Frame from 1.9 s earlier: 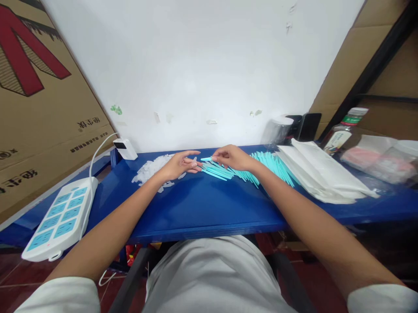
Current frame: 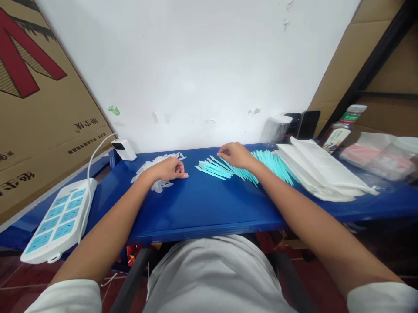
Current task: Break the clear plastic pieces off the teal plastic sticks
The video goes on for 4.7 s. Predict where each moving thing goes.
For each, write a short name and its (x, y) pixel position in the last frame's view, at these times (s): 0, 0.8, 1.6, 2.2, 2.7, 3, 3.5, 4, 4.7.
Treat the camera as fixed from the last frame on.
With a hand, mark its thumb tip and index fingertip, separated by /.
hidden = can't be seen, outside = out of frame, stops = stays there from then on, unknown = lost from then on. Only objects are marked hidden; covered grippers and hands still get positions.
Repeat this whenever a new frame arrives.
clear plastic cap: hidden (189, 157) (191, 154) (192, 155) (192, 153) (193, 153) (198, 157) hidden hidden
left hand: (189, 179)/(182, 177) (194, 155)/(189, 156) (191, 154)/(187, 154) (192, 152)/(190, 154) (191, 154)/(188, 151) (193, 157)/(190, 152) (195, 161)/(193, 154) (186, 169)/(183, 164) (193, 163)/(191, 161)
right hand: (219, 156)/(220, 158) (233, 165)/(236, 164) (214, 157)/(219, 155) (214, 159)/(216, 157) (214, 158)/(217, 157) (214, 158)/(217, 157) (212, 163)/(215, 159) stops

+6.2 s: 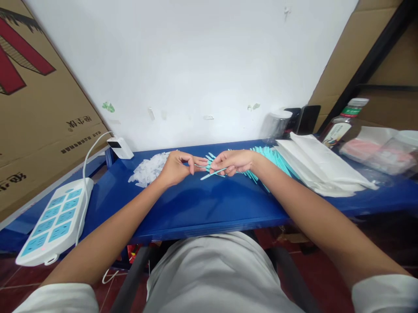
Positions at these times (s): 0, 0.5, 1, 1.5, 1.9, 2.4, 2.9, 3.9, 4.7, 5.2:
teal plastic stick: (212, 173) (213, 160) (208, 173) (208, 173) (210, 174) (212, 173) stops
teal plastic stick: hidden hidden hidden hidden hidden hidden hidden hidden (222, 140) (207, 151)
left hand: (207, 171)/(193, 174) (190, 155)/(190, 153) (186, 159)/(185, 159) (178, 163)/(171, 165) (209, 182)/(209, 182) (207, 174)/(210, 165) (174, 176)/(171, 170) (194, 161)/(190, 166) (189, 151)/(190, 157) (193, 155)/(196, 158)
right hand: (213, 169)/(212, 174) (212, 157)/(215, 161) (220, 154)/(223, 158) (221, 159)/(220, 160) (219, 157)/(215, 157) (212, 169)/(217, 165) (214, 160)/(218, 158) (236, 160)/(243, 158) (221, 148)/(233, 151) (218, 152)/(224, 157)

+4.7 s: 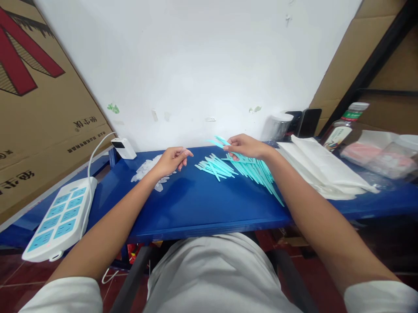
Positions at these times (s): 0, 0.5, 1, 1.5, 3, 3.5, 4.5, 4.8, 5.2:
teal plastic stick: (223, 142) (209, 153) (209, 153) (209, 154) (210, 154) (207, 153) hidden hidden hidden
left hand: (192, 152)/(192, 158) (196, 156)/(198, 159) (195, 156)/(193, 155) (193, 156)/(190, 152) (194, 153)/(193, 156) (194, 153)/(194, 157) (188, 173)/(183, 172) (194, 153)/(190, 155) (198, 154)/(194, 154)
right hand: (222, 150)/(234, 153) (220, 154)/(226, 158) (219, 154)/(227, 158) (220, 153)/(228, 159) (221, 154)/(226, 157) (219, 155)/(225, 158) (216, 158)/(225, 160) (214, 159)/(220, 160) (213, 159)/(220, 160)

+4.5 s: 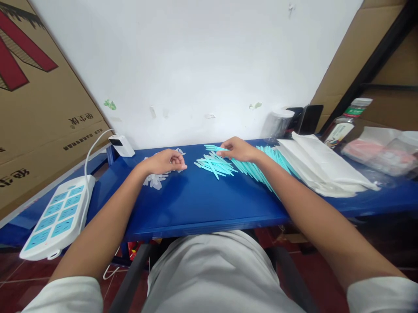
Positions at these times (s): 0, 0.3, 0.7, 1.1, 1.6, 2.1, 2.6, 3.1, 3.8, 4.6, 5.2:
left hand: (187, 170)/(182, 169) (193, 151)/(189, 152) (197, 151)/(193, 151) (196, 152)/(193, 151) (195, 153)/(192, 151) (196, 153)/(192, 152) (196, 153)/(192, 151) (200, 159)/(198, 156) (176, 172)/(172, 170) (191, 150)/(188, 149) (193, 150)/(192, 150)
right hand: (215, 156)/(225, 158) (214, 156)/(220, 157) (213, 157)/(220, 157) (213, 152)/(219, 155) (215, 153)/(221, 157) (215, 154)/(220, 156) (215, 153)/(220, 157) (210, 160)/(215, 161) (213, 156)/(219, 159) (212, 157)/(218, 163) (211, 157)/(217, 163)

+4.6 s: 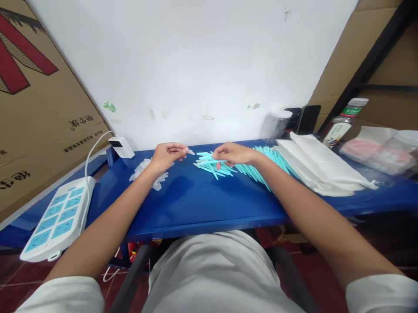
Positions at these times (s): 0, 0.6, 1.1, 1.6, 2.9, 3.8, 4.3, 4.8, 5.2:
left hand: (189, 151)/(187, 150) (192, 151)/(191, 152) (192, 149)/(190, 152) (196, 153)/(194, 155) (176, 172)/(170, 171) (194, 156)/(193, 153) (195, 158)/(195, 154) (199, 161)/(198, 159) (194, 149)/(191, 149)

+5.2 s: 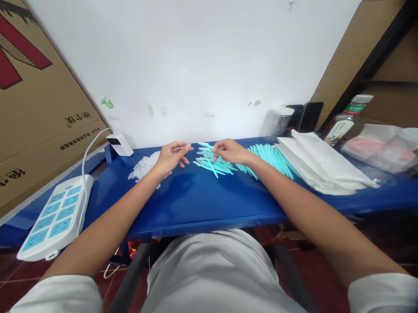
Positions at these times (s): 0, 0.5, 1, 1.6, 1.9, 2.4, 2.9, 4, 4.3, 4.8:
teal plastic stick: hidden hidden hidden hidden hidden hidden hidden hidden (221, 140) (216, 150)
left hand: (193, 147)/(191, 146) (181, 151)/(180, 153) (172, 179)/(167, 173) (185, 170)/(178, 169) (205, 174)/(200, 176) (203, 168)/(203, 163) (200, 165)/(202, 164) (200, 160)/(198, 156) (197, 155)/(197, 152) (198, 155)/(197, 154)
right hand: (209, 151)/(213, 156) (215, 155)/(215, 157) (234, 151)/(241, 150) (230, 162)/(234, 160) (226, 161)/(231, 162) (221, 161)/(225, 160) (218, 163)/(223, 163) (238, 154)/(243, 157) (228, 143)/(228, 144) (221, 147)/(223, 150)

